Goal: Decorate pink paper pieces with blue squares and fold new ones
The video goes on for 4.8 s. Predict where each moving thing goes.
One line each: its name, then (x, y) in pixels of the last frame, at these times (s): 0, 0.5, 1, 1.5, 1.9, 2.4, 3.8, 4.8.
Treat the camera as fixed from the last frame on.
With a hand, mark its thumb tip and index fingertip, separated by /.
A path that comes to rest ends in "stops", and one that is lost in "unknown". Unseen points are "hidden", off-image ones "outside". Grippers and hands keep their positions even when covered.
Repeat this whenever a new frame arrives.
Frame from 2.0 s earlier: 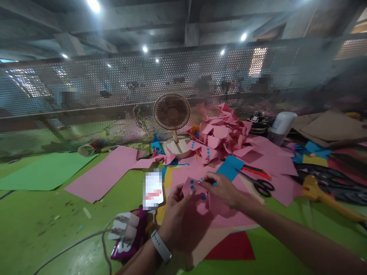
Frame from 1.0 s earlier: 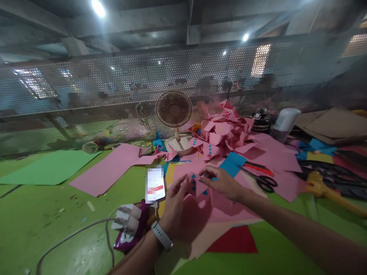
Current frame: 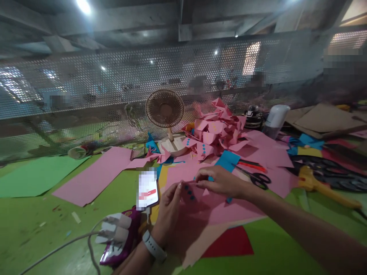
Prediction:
folded pink paper with blue diamonds: (193, 192) (194, 193) (192, 197) (196, 196) (194, 183) (195, 172) (195, 177) (196, 180)
left hand: (186, 186)/(189, 192) (188, 187)/(190, 193) (188, 189)/(190, 197) (184, 184)/(187, 201) (172, 181)/(179, 174) (176, 182)/(172, 173) (181, 184)/(179, 176) (176, 181)/(183, 183)
right hand: (198, 185)/(198, 187) (196, 185)/(198, 186) (194, 190)/(196, 193) (203, 187)/(203, 189) (205, 178)/(205, 180) (205, 165)/(201, 167) (214, 176)/(217, 167) (219, 172)/(223, 180)

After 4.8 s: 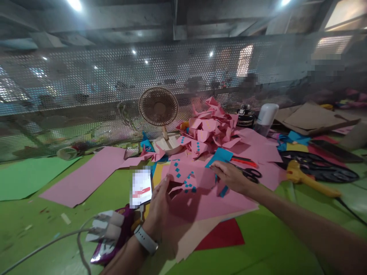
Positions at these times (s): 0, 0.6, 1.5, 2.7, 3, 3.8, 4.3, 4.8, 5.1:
folded pink paper with blue diamonds: (189, 176) (190, 178) (192, 179) (192, 180) (192, 180) (194, 181) (196, 183) (197, 185) (199, 188)
left hand: (169, 177)/(176, 180) (174, 179)/(177, 180) (175, 179)/(178, 179) (175, 180)/(178, 183) (177, 180)/(179, 185) (177, 180)/(180, 187) (179, 181)/(183, 188) (183, 183)/(186, 192) (186, 186)/(191, 196)
right hand: (212, 168)/(216, 175) (206, 180)/(210, 174) (207, 178)/(209, 176) (207, 183)/(206, 173) (210, 172)/(208, 175) (220, 158)/(218, 159) (210, 173)/(205, 164) (209, 174)/(208, 177) (203, 190)/(207, 181)

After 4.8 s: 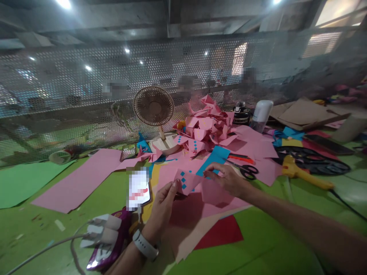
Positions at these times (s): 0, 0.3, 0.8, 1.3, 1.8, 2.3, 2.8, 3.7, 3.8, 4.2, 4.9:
folded pink paper with blue diamonds: (195, 184) (197, 187) (198, 187) (199, 187) (199, 187) (201, 188) stops
left hand: (180, 183)/(184, 191) (184, 186)/(189, 196) (184, 187)/(189, 196) (185, 188)/(189, 198) (185, 188)/(190, 198) (186, 188)/(190, 200) (186, 189)/(191, 200) (185, 188)/(190, 200) (185, 188)/(190, 201) (188, 190)/(194, 203) (182, 185)/(186, 196)
right hand: (206, 173)/(205, 175) (201, 189)/(204, 180) (203, 187)/(204, 184) (204, 182)/(204, 186) (205, 182)/(206, 185) (208, 176)/(210, 181) (204, 184)/(205, 186) (213, 165)/(216, 174) (215, 163)/(214, 175) (202, 187)/(206, 192) (218, 158)/(216, 152)

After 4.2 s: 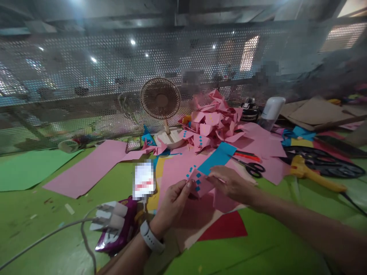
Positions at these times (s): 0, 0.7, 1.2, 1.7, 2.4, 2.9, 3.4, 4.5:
folded pink paper with blue diamonds: (204, 185) (206, 183) (205, 180) (195, 174) (182, 173) (177, 172) (176, 173) (180, 174)
yellow hot glue gun: (309, 173) (309, 173) (309, 173) (309, 173) (309, 173) hidden hidden (223, 176)
left hand: (194, 183)/(199, 196) (188, 178)/(191, 189) (181, 173)/(184, 181) (179, 176)/(184, 184) (190, 180)/(190, 177) (189, 178)/(189, 176) (186, 179)/(187, 179) (189, 179)/(191, 185)
right hand: (208, 181)/(211, 186) (225, 153)/(222, 147) (242, 129)/(236, 131) (216, 176)/(219, 180) (226, 173)/(221, 173) unknown

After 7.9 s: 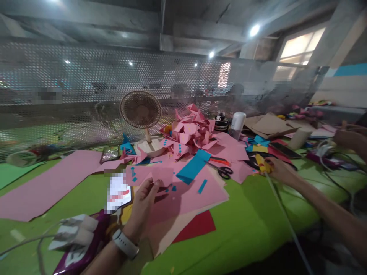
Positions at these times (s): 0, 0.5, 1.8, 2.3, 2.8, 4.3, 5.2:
small blue paper square: hidden hidden (174, 177) (174, 177) (175, 176) (162, 186) (165, 183)
left hand: (162, 182)/(162, 182) (158, 180)/(159, 181) (159, 180)/(158, 179) (159, 181)/(159, 181) (159, 181)/(157, 181) (163, 184)/(158, 189) (162, 184)/(162, 187)
right hand: (261, 172)/(263, 161) (234, 164)/(233, 164) (176, 175)/(174, 175) (176, 175)/(174, 174) (176, 176)/(175, 175) (166, 185)/(166, 184) (167, 183)/(167, 186)

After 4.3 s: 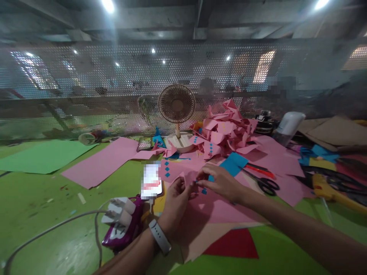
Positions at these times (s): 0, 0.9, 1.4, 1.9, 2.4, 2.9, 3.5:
small blue paper square: (194, 183) (197, 180) (198, 177) stops
left hand: (197, 182)/(191, 185) (195, 182)/(195, 184) (194, 182)/(195, 183) (197, 184)/(195, 180) (197, 184)/(196, 182) stops
right hand: (199, 182)/(199, 182) (199, 181)/(199, 184) (202, 177)/(202, 180) (198, 174)/(198, 178) (199, 174)/(199, 178) (201, 175)/(199, 179) (201, 176)/(200, 178)

